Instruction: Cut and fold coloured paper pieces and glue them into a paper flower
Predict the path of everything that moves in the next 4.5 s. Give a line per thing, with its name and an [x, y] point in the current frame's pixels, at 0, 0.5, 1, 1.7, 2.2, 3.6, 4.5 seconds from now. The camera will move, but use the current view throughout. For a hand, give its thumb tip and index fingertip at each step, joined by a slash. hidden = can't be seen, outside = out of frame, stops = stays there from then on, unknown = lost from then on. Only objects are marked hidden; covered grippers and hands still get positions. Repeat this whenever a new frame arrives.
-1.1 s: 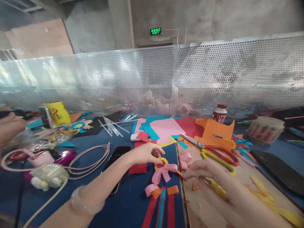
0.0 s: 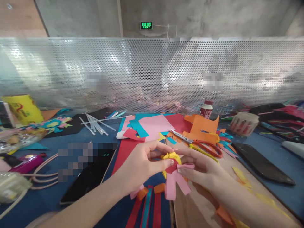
paper flower with yellow and red centre and pink petals: [173, 172] [175, 172] [178, 175] [185, 167] [155, 127] [156, 137] [153, 153]
left hand: [173, 164]/[174, 153] [174, 164]/[174, 154] [176, 166]/[175, 157] [165, 163]/[183, 152] [154, 137]/[154, 137] [157, 144]/[158, 141] [158, 155]/[150, 140]
right hand: [179, 167]/[175, 153] [180, 168]/[174, 152] [182, 167]/[176, 151] [189, 162]/[184, 136] [191, 139]/[183, 137] [189, 156]/[182, 154] [179, 151]/[179, 157]

